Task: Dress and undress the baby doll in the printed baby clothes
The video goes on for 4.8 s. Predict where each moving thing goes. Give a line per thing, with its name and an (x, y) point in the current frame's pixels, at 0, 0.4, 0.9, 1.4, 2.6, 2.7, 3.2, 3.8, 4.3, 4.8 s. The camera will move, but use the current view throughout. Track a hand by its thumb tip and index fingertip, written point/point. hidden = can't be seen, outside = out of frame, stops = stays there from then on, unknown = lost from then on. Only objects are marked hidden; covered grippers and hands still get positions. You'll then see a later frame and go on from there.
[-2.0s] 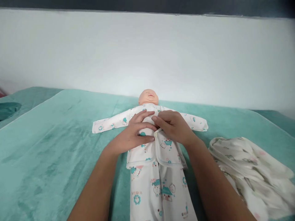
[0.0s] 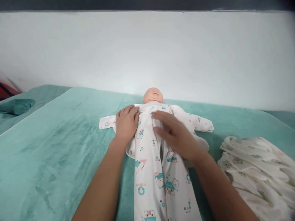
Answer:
baby doll: (155, 126) (155, 126) (154, 126) (169, 125) (157, 122) (160, 121) (156, 120) (147, 118) stops
white baby shirt with teal print: (177, 120) (178, 121) (174, 119) (141, 135) (183, 143) (183, 143) (183, 134) (179, 133) (183, 138) (183, 138)
white baby pants with teal print: (161, 175) (161, 175) (161, 175) (161, 175) (161, 175) (161, 175) (161, 175) (161, 175) (161, 175) (154, 157)
left hand: (137, 113)/(139, 108) (127, 114)/(130, 110) (129, 114)/(130, 108) (122, 115)/(126, 110) (129, 118)/(135, 107) (146, 113)/(155, 107) (177, 116)/(175, 111) (160, 104)/(163, 101) (171, 109)/(171, 108) (148, 112)/(142, 107)
right hand: (158, 127)/(154, 117) (148, 124)/(145, 115) (136, 118)/(136, 116) (150, 107)/(148, 102) (178, 113)/(177, 108) (177, 113)/(175, 106) (189, 114)/(184, 104) (201, 115)/(197, 107) (197, 103)/(197, 100) (157, 117)/(158, 108)

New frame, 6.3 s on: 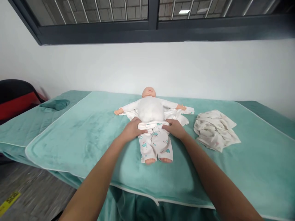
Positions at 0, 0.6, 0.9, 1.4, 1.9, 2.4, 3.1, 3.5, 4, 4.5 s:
baby doll: (150, 112) (150, 112) (150, 112) (150, 112) (150, 112) (150, 112) (150, 112) (151, 115) (148, 111) (113, 106)
white baby pants with teal print: (155, 141) (156, 147) (159, 153) (167, 177) hidden hidden (103, 178) (127, 158) (126, 147) (126, 147)
left hand: (147, 130)/(142, 127) (146, 140)/(143, 137) (154, 172)/(150, 139) (155, 180)/(155, 161) unknown
right hand: (161, 126)/(166, 128) (164, 133)/(165, 135) (166, 172)/(164, 140) (178, 176)/(169, 170) outside unknown

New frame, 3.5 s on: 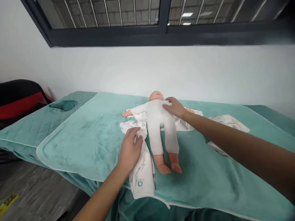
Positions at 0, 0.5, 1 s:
baby doll: (160, 117) (159, 113) (122, 108)
white baby pants with teal print: (141, 161) (139, 150) (139, 150)
left hand: (141, 136)/(141, 128) (152, 114)/(154, 116) (113, 106)/(118, 112)
right hand: (163, 105)/(165, 100) (153, 95)/(154, 99) (128, 94)/(130, 94)

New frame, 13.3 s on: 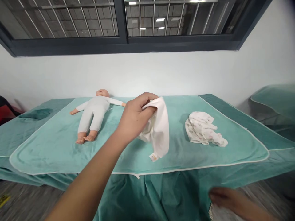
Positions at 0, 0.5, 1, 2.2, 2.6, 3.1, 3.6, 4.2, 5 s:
cream printed baby shirt: (157, 128) (155, 140) (147, 137) (146, 126) (148, 128) (145, 131) (144, 124) stops
left hand: (150, 108)/(159, 105) (152, 119)/(150, 119) (127, 124)/(121, 124) (105, 118)/(105, 118) (118, 117)/(115, 115) (137, 121)/(137, 120) (135, 116)/(132, 108) (136, 110)/(131, 105) (137, 112)/(133, 109)
right hand: (204, 191)/(202, 188) (156, 118)/(160, 115) (173, 118)/(183, 117) (180, 111)/(175, 108) (169, 112)/(170, 110) (150, 120)/(152, 118) (152, 116)/(151, 107) (147, 111)/(152, 104) (148, 112)/(150, 109)

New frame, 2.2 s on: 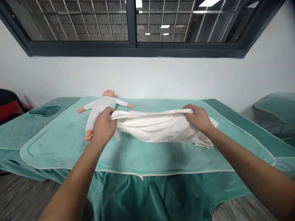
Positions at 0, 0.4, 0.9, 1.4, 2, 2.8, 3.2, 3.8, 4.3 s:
cream printed baby shirt: (154, 126) (154, 129) (150, 132) (149, 125) stops
left hand: (116, 116)/(116, 116) (125, 117)/(122, 115) (142, 122)/(142, 121) (140, 117)/(137, 109) (142, 111)/(137, 106) (142, 113)/(138, 110) (142, 117)/(139, 114) (139, 132)/(141, 127) (133, 138)/(137, 136)
right hand: (187, 113)/(182, 111) (175, 114)/(175, 112) (155, 121)/(156, 120) (157, 117)/(156, 109) (152, 113)/(157, 106) (153, 114)/(155, 111) (151, 117)/(153, 113) (154, 139)/(153, 130) (162, 135)/(162, 136)

